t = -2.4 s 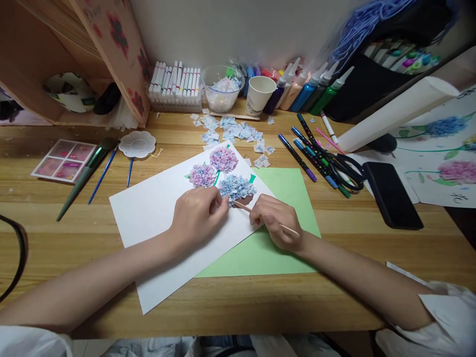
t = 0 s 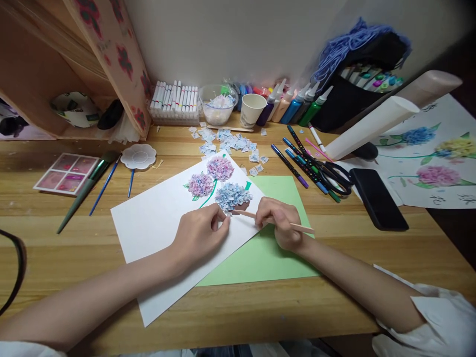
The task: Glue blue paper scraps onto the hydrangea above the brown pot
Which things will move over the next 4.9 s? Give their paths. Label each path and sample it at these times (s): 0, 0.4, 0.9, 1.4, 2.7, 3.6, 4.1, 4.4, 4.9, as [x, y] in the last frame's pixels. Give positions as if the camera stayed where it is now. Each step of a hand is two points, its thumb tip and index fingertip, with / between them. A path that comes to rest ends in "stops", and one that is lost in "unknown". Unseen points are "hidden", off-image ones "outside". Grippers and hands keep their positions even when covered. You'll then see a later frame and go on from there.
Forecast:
wooden craft stick: [273, 220] [263, 223] [260, 221] [288, 170] [271, 218] [269, 222] [265, 219] [242, 195] [293, 183]
small blue paper scrap: hidden hidden hidden [257, 168] [232, 216] [231, 213] [229, 211] hidden hidden
left hand: [225, 219]/[221, 225] [224, 215]/[220, 219] [219, 215]/[217, 217] [216, 211]/[211, 218] [228, 220]/[224, 229] [227, 214]/[222, 219] [224, 206]/[218, 215] [222, 202]/[214, 213] [200, 176]/[197, 184]
right hand: [272, 207]/[256, 226] [256, 219]/[246, 231] [246, 210]/[242, 225] [276, 165]/[269, 174] [274, 206]/[251, 223] [270, 213]/[254, 231] [255, 209]/[250, 227] [237, 181]/[243, 209] [272, 171]/[266, 184]

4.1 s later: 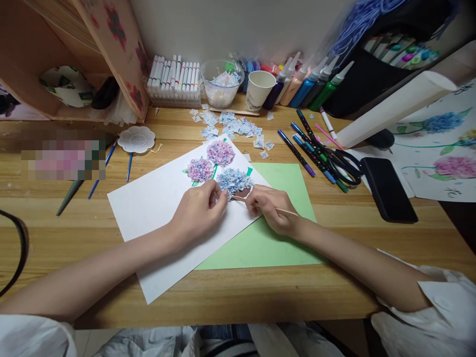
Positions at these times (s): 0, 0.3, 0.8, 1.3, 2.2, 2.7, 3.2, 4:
wooden craft stick: [268, 206] [244, 181] [300, 169] [282, 175] [230, 149] [237, 127] [247, 137] [245, 139]
white sheet with hydrangea artwork: [184, 214] [184, 214] [184, 214] [187, 219] [149, 221] stops
left hand: [225, 193]/[219, 202] [223, 188]/[215, 199] [200, 160]/[197, 169] [183, 172]/[170, 173] [127, 165]/[124, 173] [123, 159]/[126, 160] [181, 196]/[186, 200] [171, 193]/[177, 197]
right hand: [258, 195]/[252, 214] [239, 166]/[245, 195] [278, 156]/[271, 170] [270, 160]/[256, 169] [222, 147]/[221, 147] [221, 136]/[229, 138] [222, 141]/[238, 144] [224, 141]/[238, 145]

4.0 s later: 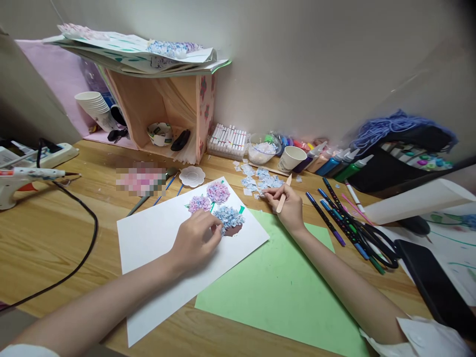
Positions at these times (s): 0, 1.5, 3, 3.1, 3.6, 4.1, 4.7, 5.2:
wooden craft stick: [284, 195] [278, 208] [280, 197] [285, 194] [271, 229] [263, 234] [242, 213] [288, 207]
left hand: [218, 226]/[222, 231] [217, 215]/[219, 220] [228, 233]/[226, 239] [228, 235]/[226, 241] [226, 230]/[224, 234] [225, 226]/[221, 230] [213, 214]/[211, 224] [210, 214]/[209, 224]
right hand: [265, 192]/[276, 198] [255, 206]/[270, 206] [253, 206]/[268, 207] [261, 197]/[275, 201] [272, 213]/[256, 238] [252, 223]/[244, 241] [230, 202]/[241, 227] [270, 189]/[264, 208]

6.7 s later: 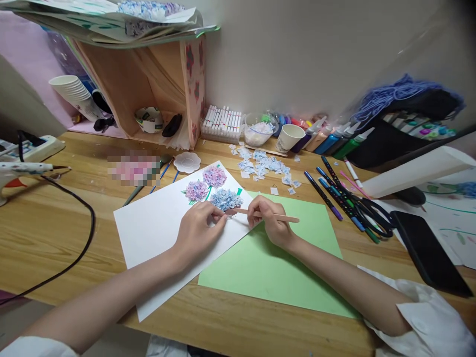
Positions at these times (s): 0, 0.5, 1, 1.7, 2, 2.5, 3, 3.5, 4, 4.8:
wooden craft stick: [266, 215] [257, 219] [242, 199] [283, 172] [262, 169] [281, 170] [260, 208] [255, 214] [243, 206] [243, 199]
small blue paper scrap: hidden hidden hidden hidden hidden [256, 175] [231, 215] [223, 212] [219, 211] hidden
left hand: [224, 216]/[222, 221] [222, 211]/[220, 216] [208, 200]/[202, 214] [207, 200]/[200, 214] [207, 202]/[200, 215] [210, 202]/[204, 215] [228, 215]/[226, 221] [219, 215]/[216, 221] [214, 209]/[210, 217] [211, 207]/[208, 215]
right hand: [259, 201]/[250, 216] [245, 212]/[242, 225] [225, 192]/[236, 211] [268, 168]/[263, 173] [255, 169]/[253, 169] [258, 168]/[265, 169] [239, 208]/[244, 207] [245, 203]/[238, 223] [226, 197]/[234, 219] [229, 189]/[234, 214]

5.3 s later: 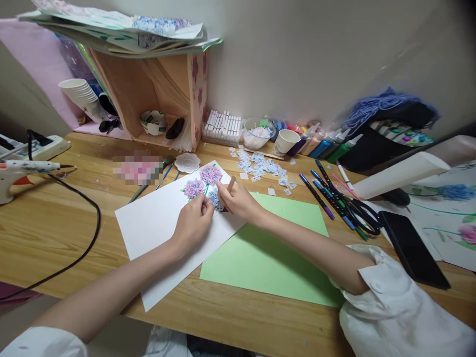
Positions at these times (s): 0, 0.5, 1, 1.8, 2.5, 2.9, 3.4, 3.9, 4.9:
wooden craft stick: [230, 186] [264, 179] [254, 166] [275, 170] [255, 214] [243, 230] [239, 229] [228, 202] [269, 181]
small blue paper scrap: hidden hidden hidden [253, 174] [220, 212] [218, 212] [217, 211] hidden hidden
left hand: [210, 203]/[207, 212] [207, 199]/[203, 209] [206, 202]/[203, 210] [207, 202]/[204, 211] [217, 213]/[219, 217] [212, 211]/[215, 215] [211, 208]/[213, 214] [211, 206]/[210, 213] [214, 210]/[210, 220]
right hand: [218, 183]/[228, 204] [254, 173]/[253, 174] [249, 167]/[248, 166] [254, 173]/[263, 170] [233, 203]/[232, 209] [230, 221]/[226, 231] [222, 217]/[225, 229] [211, 195]/[223, 214] [261, 177]/[259, 178]

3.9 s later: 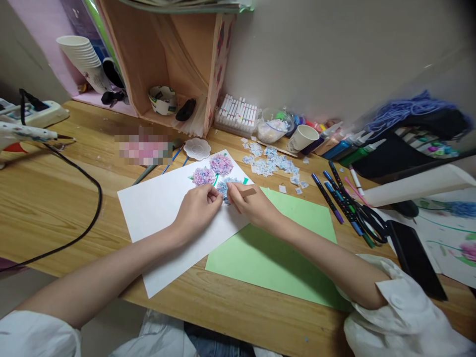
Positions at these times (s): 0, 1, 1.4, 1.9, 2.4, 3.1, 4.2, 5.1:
wooden craft stick: [243, 193] [283, 177] [294, 185] [286, 190] [293, 188] [282, 210] [322, 216] [274, 221]
white sheet with hydrangea artwork: [190, 215] [190, 215] [198, 226] [198, 224] [197, 227] [200, 222] stops
small blue paper scrap: hidden hidden hidden hidden [270, 176] [248, 208] [239, 221] [238, 216]
left hand: [221, 196]/[219, 203] [225, 201]/[219, 210] [228, 208]/[220, 216] [226, 204]/[219, 212] [226, 204]/[219, 211] [243, 209]/[242, 209] [238, 213]/[229, 221] [231, 210]/[225, 213]
right hand: [226, 184]/[236, 206] [275, 172]/[272, 172] [280, 175]/[282, 177] [274, 184]/[277, 184] [278, 179]/[281, 180] [252, 207]/[263, 207] [304, 193]/[291, 198] [258, 210]/[256, 223]

